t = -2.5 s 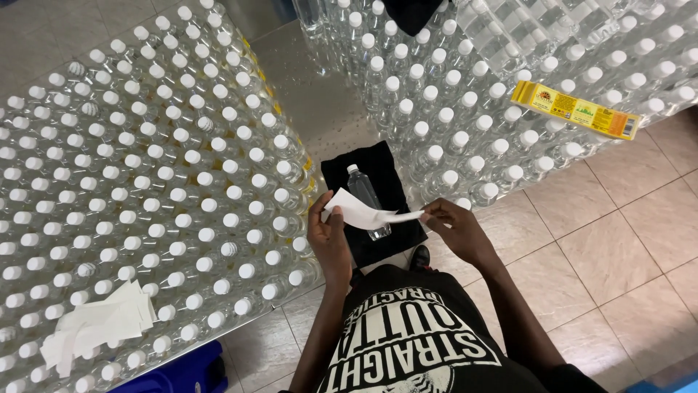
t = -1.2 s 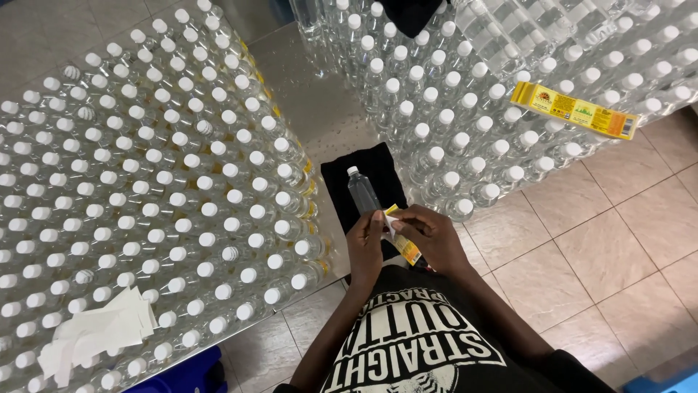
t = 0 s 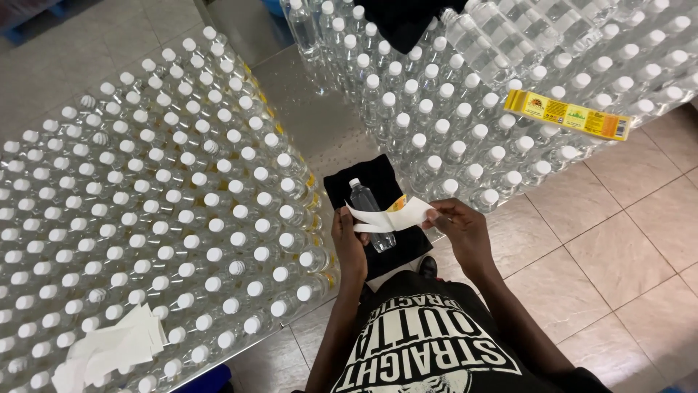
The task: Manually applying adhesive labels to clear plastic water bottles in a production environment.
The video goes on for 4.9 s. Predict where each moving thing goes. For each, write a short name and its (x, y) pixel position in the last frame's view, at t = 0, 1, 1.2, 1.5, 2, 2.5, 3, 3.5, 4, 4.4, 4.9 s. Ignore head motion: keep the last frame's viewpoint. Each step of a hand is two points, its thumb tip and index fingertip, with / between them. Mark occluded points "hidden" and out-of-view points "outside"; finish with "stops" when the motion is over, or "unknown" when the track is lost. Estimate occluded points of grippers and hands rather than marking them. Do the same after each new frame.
yellow adhesive label: (401, 212) (434, 174) (419, 180) (397, 193) (392, 198) (379, 212) (365, 209) (382, 222) (379, 230) stops
white label backing strip: (369, 222) (200, 269) (126, 310) (122, 336) (113, 344) stops
left hand: (344, 210)/(358, 219) (148, 287)/(162, 288) (71, 326)/(96, 332) (50, 360)/(68, 355) (137, 319)/(137, 317) (383, 231)/(369, 210) (348, 215)/(341, 208) (367, 225)/(365, 226) (367, 233)/(364, 238) stops
right hand: (430, 213)/(428, 209) (462, 177)/(458, 174) (436, 183)/(441, 182) (426, 192)/(431, 187) (413, 199)/(410, 190) (380, 222)/(379, 205) (395, 235)/(388, 229) (397, 213)/(401, 215) (389, 221)/(395, 217) (389, 221)/(397, 215) (385, 226)/(394, 218)

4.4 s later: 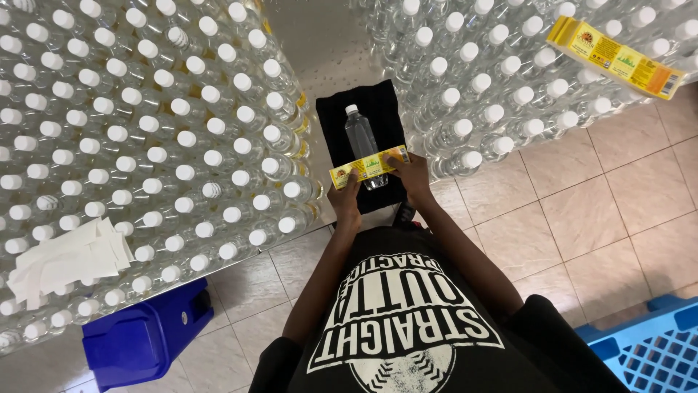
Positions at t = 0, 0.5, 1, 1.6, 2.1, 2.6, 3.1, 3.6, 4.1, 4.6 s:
clear plastic water bottle: (363, 146) (363, 146) (366, 148) (347, 169) (358, 170) (413, 146) (414, 157) (426, 143) (384, 148) (389, 150)
yellow adhesive label: (370, 166) (367, 168) (370, 166) (383, 179) (392, 192) (394, 191) (399, 196) (406, 187) (390, 186) (378, 182)
left hand: (357, 168)/(351, 173) (359, 168)/(351, 172) (362, 170)/(356, 170) (354, 151)/(342, 142) (383, 163)/(361, 146) (400, 182)/(363, 138) (414, 194)/(390, 153) (431, 206)/(397, 142) (388, 181)/(379, 153) (357, 187)/(377, 179)
right hand: (383, 158)/(391, 153) (377, 163)/(387, 155) (378, 158)/(384, 156) (386, 181)/(402, 145) (365, 209)/(378, 155) (393, 183)/(397, 151) (388, 190)/(409, 147) (428, 164)/(399, 134) (405, 146)/(401, 116) (381, 151)/(394, 117)

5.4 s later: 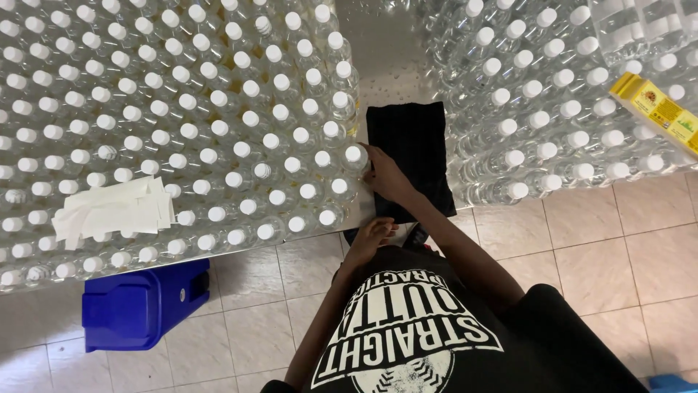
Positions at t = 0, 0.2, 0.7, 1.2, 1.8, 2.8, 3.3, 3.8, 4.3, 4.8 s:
clear plastic water bottle: (356, 163) (355, 161) (362, 134) (366, 128) stops
clear plastic water bottle: hidden hidden hidden hidden outside (418, 113) (417, 164) stops
yellow adhesive label: hidden hidden hidden hidden hidden hidden hidden outside outside (514, 156)
left hand: (391, 224)/(395, 218) (395, 217)/(398, 211) (382, 220)/(386, 214) (386, 224)/(389, 220) (382, 245)/(388, 245) (389, 240)/(395, 234) (390, 237)/(395, 230) (438, 232)/(439, 222) (481, 217)/(486, 206) (491, 142)/(480, 116)
right hand: (364, 175)/(358, 141) (359, 175)/(361, 140) (357, 149)/(371, 121) (379, 139)/(393, 111) outside (417, 84)/(453, 64) (400, 137)/(422, 121) (657, 131)/(664, 107) outside (519, 163)/(530, 145)

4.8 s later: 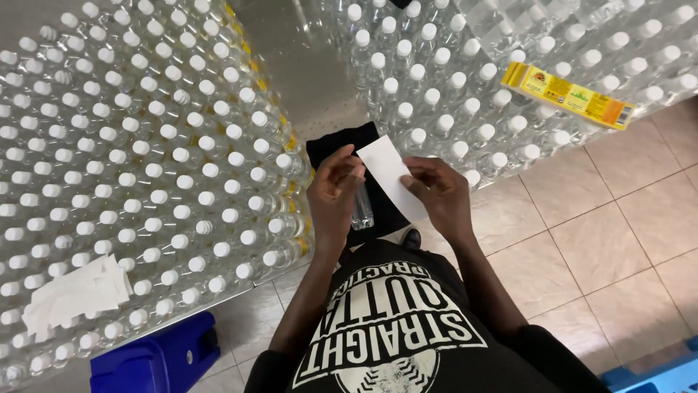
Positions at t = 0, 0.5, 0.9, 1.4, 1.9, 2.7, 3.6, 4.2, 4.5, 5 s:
yellow adhesive label: (392, 177) (376, 184) (368, 193) (380, 206) (328, 201) (344, 191) (264, 205) (317, 202) (308, 194) (338, 192)
white label backing strip: (392, 177) (380, 184) (373, 190) (387, 206) (335, 200) (350, 198) (209, 246) (80, 295) stops
left hand: (361, 171)/(351, 149) (358, 180)/(355, 176) (359, 190)/(354, 184) (358, 191)/(362, 178) (312, 181)/(297, 166) (338, 214)/(344, 187) (127, 284)/(138, 259) outside (223, 265)/(213, 244) (333, 203)/(325, 193)
right hand: (404, 180)/(409, 162) (370, 191)/(377, 170) (360, 199)/(368, 179) (383, 187)/(386, 181) (385, 200)/(381, 190) (351, 197)/(348, 192) (317, 191)/(316, 186) (351, 192)/(352, 183) (341, 196)/(335, 185) (344, 221)/(342, 213)

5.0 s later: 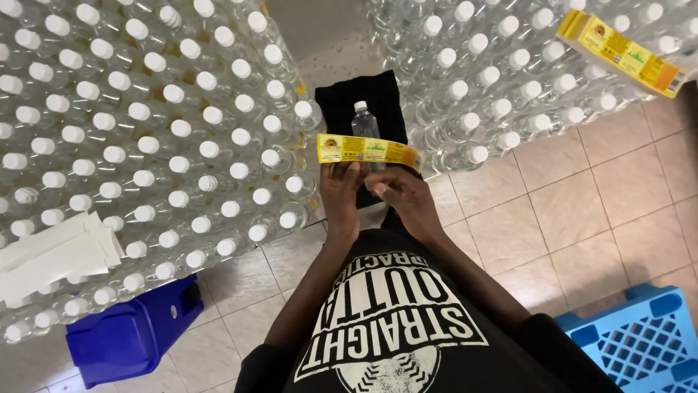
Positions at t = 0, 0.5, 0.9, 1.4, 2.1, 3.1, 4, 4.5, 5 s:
clear plastic water bottle: (368, 139) (368, 139) (368, 139) (368, 139) (368, 139) (356, 159) (398, 181) (471, 150) (436, 187)
yellow adhesive label: (369, 151) (379, 163) (375, 166) (374, 167) (372, 168) (395, 164) (360, 172) (420, 136) (397, 193)
left hand: (359, 163)/(346, 151) (364, 165)/(360, 169) (362, 166)/(356, 170) (359, 169)/(352, 168) (359, 170)/(353, 171) (355, 137)/(326, 125) (436, 197)/(413, 147) (438, 204)/(434, 165) (408, 202)/(398, 168)
right hand: (374, 184)/(370, 174) (393, 160)/(396, 159) (386, 160)/(391, 159) (384, 162)/(390, 160) (379, 165)/(388, 160) (402, 183)/(431, 140) (409, 214)/(423, 164) (450, 161)/(486, 135) (409, 220)/(427, 166)

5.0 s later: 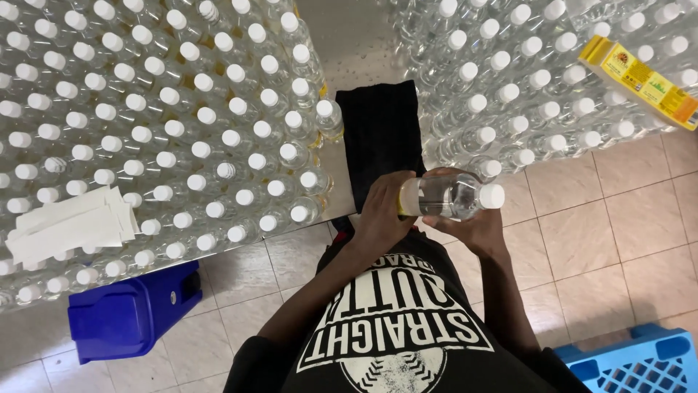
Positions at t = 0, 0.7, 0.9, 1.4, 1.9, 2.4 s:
clear plastic water bottle: (447, 196) (352, 160) (330, 154) (322, 152) (322, 152) hidden
left hand: (418, 209)/(411, 174) (376, 249)/(368, 224) (365, 239)/(363, 218) (380, 243)/(384, 224) (454, 224)/(454, 215) (575, 193)/(571, 185)
right hand: (417, 225)/(441, 174) (337, 174)/(347, 139) (324, 166)/(331, 133) (362, 177)/(370, 147) (648, 127)/outside (653, 106)/(685, 51)

